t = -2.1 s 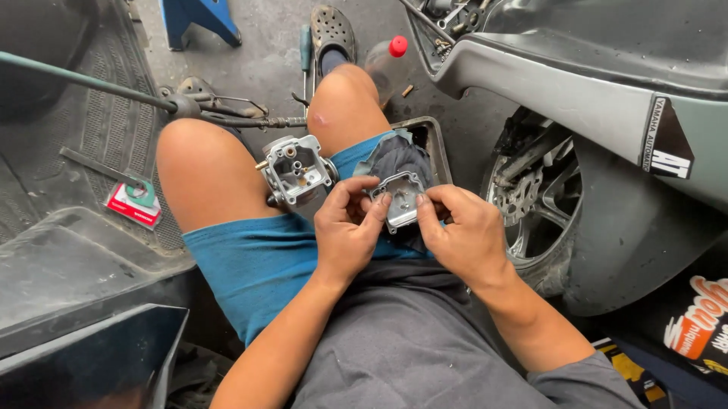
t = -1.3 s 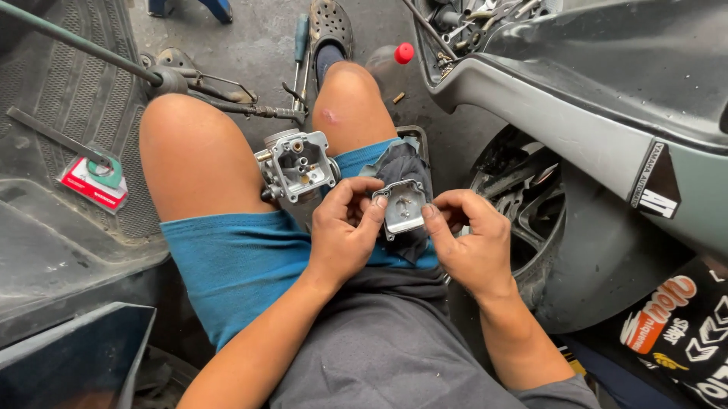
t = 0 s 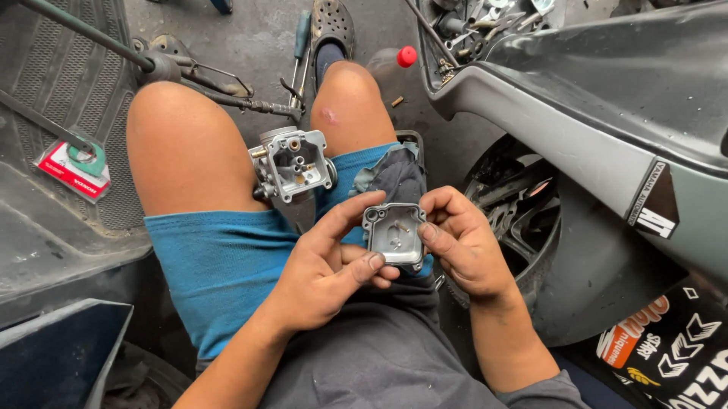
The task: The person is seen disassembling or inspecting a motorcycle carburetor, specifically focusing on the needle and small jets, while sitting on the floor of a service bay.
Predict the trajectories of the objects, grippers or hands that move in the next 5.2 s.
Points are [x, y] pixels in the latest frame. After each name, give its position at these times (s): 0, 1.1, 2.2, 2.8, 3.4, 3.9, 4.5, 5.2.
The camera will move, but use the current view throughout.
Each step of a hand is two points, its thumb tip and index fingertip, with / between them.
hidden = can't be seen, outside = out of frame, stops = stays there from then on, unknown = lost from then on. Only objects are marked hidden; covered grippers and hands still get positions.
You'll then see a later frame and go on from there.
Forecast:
silver carburetor float bowl: [396, 235] [392, 242] [388, 281] [392, 294] [399, 326] [397, 334] [404, 336] [414, 339]
left hand: [379, 260]/[380, 198] [401, 271]/[380, 192] [408, 307]/[399, 248] [411, 326]/[413, 264] [404, 362]/[430, 298] [417, 353]/[434, 318] [426, 359]/[441, 324] [432, 371]/[438, 294]
right hand: [423, 224]/[419, 211] [422, 258]/[426, 228] [428, 301]/[421, 286] [427, 321]/[434, 300] [439, 354]/[436, 334] [439, 357]/[443, 328] [439, 362]/[441, 327] [454, 330]/[440, 322]

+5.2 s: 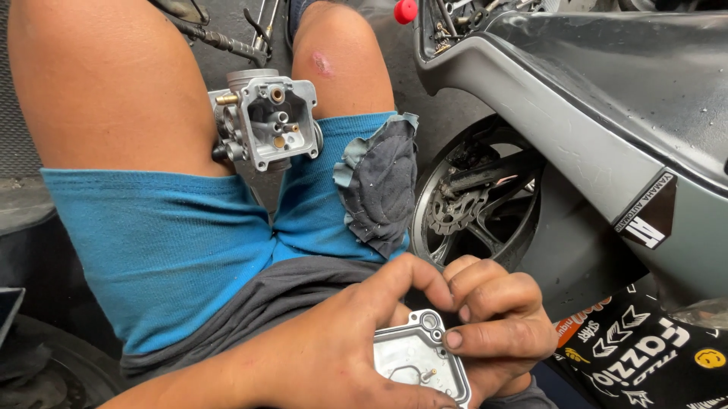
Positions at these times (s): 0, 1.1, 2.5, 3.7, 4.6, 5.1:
silver carburetor float bowl: [419, 364] [421, 364] [418, 355] [437, 343] [427, 325] [371, 279]
left hand: [442, 406]/[443, 308] [460, 404]/[426, 326] [458, 408]/[414, 303] [425, 310]/[430, 286] [373, 318]/[433, 271] [349, 278]/[389, 245]
right hand: [473, 360]/[448, 343] [530, 372]/[462, 349] [467, 387]/[453, 337] [485, 344]/[457, 306] [476, 332]/[447, 295] [404, 255]/[410, 253]

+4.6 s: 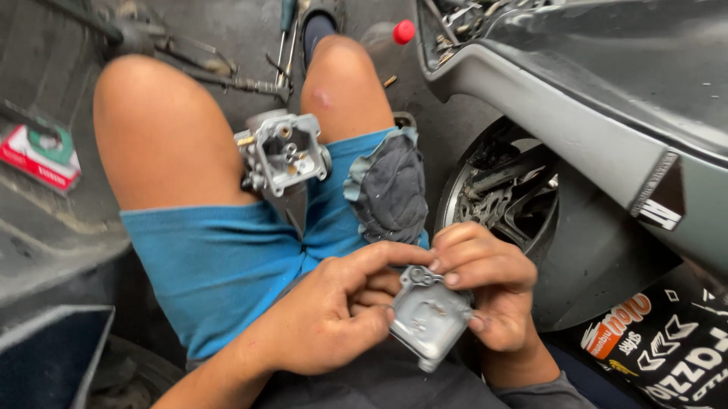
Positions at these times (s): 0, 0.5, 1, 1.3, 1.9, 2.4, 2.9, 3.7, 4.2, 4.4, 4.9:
silver carburetor float bowl: [429, 317] [390, 282] [380, 266] [374, 256] [369, 270] stops
silver carburetor body: [284, 155] [284, 155] [284, 155] [284, 155] [284, 155] [279, 138] [281, 136] [283, 141] [280, 139] [282, 146] [288, 143]
left hand: [381, 314]/[433, 267] [366, 282]/[402, 249] [372, 247]/[379, 221] [365, 233]/[370, 213] [363, 285]/[350, 258] [292, 165]/[248, 109] [297, 159]/[250, 103] [296, 167]/[249, 107] [294, 170]/[249, 104] [293, 176]/[248, 105] [302, 173]/[253, 102]
right hand: [471, 319]/[447, 288] [428, 258]/[433, 256] [434, 195]/[428, 194] [535, 1]/outside outside/[515, 13] [445, 40]/[443, 37] [443, 55]/[436, 57] [445, 57]/[439, 57] [448, 53]/[441, 51] [443, 61]/[438, 54] [443, 42]/[445, 39]

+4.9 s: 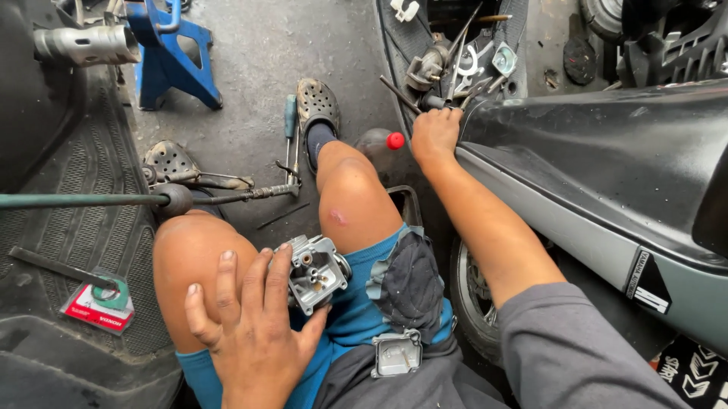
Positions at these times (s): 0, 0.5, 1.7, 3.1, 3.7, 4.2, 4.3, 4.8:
silver carburetor body: [314, 273] [317, 270] [274, 275] [373, 296] [376, 286] [369, 291] [357, 300] [322, 300]
long brass jet tube: hidden [422, 189] hidden [394, 318] [393, 311] [378, 300] [366, 306] [328, 308]
left hand: [328, 296]/[283, 248] [329, 295]/[294, 247] [214, 315]/[243, 248] [395, 308]/[360, 285] [395, 301]/[359, 276] [381, 311]/[350, 279] [367, 321]/[338, 284] [325, 330]/[300, 276]
right hand: [426, 130]/[428, 126] [429, 186]/[426, 187] unknown

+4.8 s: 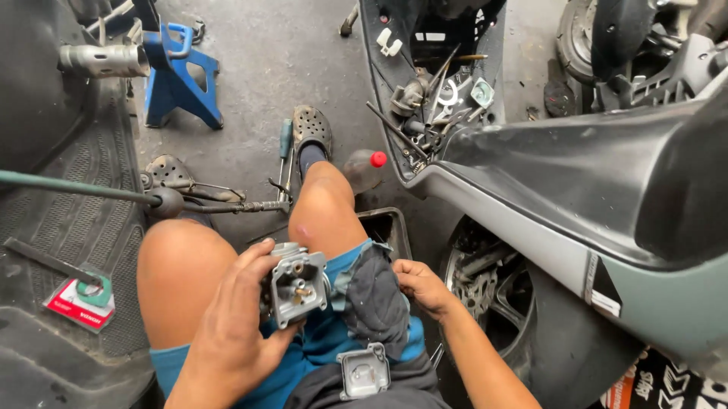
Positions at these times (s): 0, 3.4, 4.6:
silver carburetor body: [296, 285] hidden [280, 283]
right hand: [389, 277]/[399, 282] [415, 170]/[420, 163] unknown

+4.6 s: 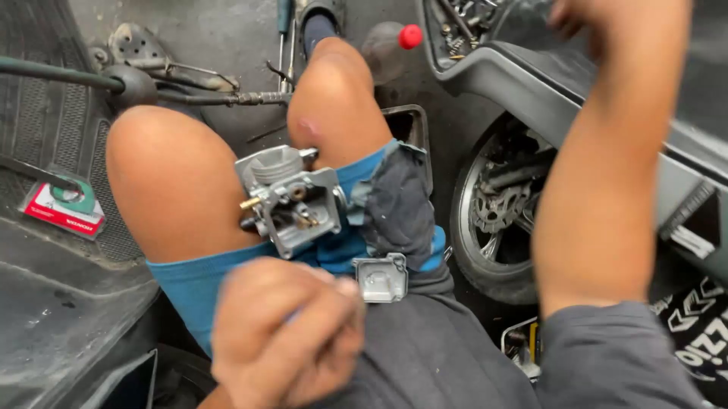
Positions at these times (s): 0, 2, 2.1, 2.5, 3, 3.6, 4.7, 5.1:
small brass jet: hidden outside [433, 356] [404, 309] [410, 313] [417, 317] outside outside
left hand: [352, 288]/[345, 277] [402, 398]/[393, 380] [444, 378]/[444, 351] [419, 322]/[401, 313] [405, 312]/[404, 300] [412, 330]/[418, 314] outside outside

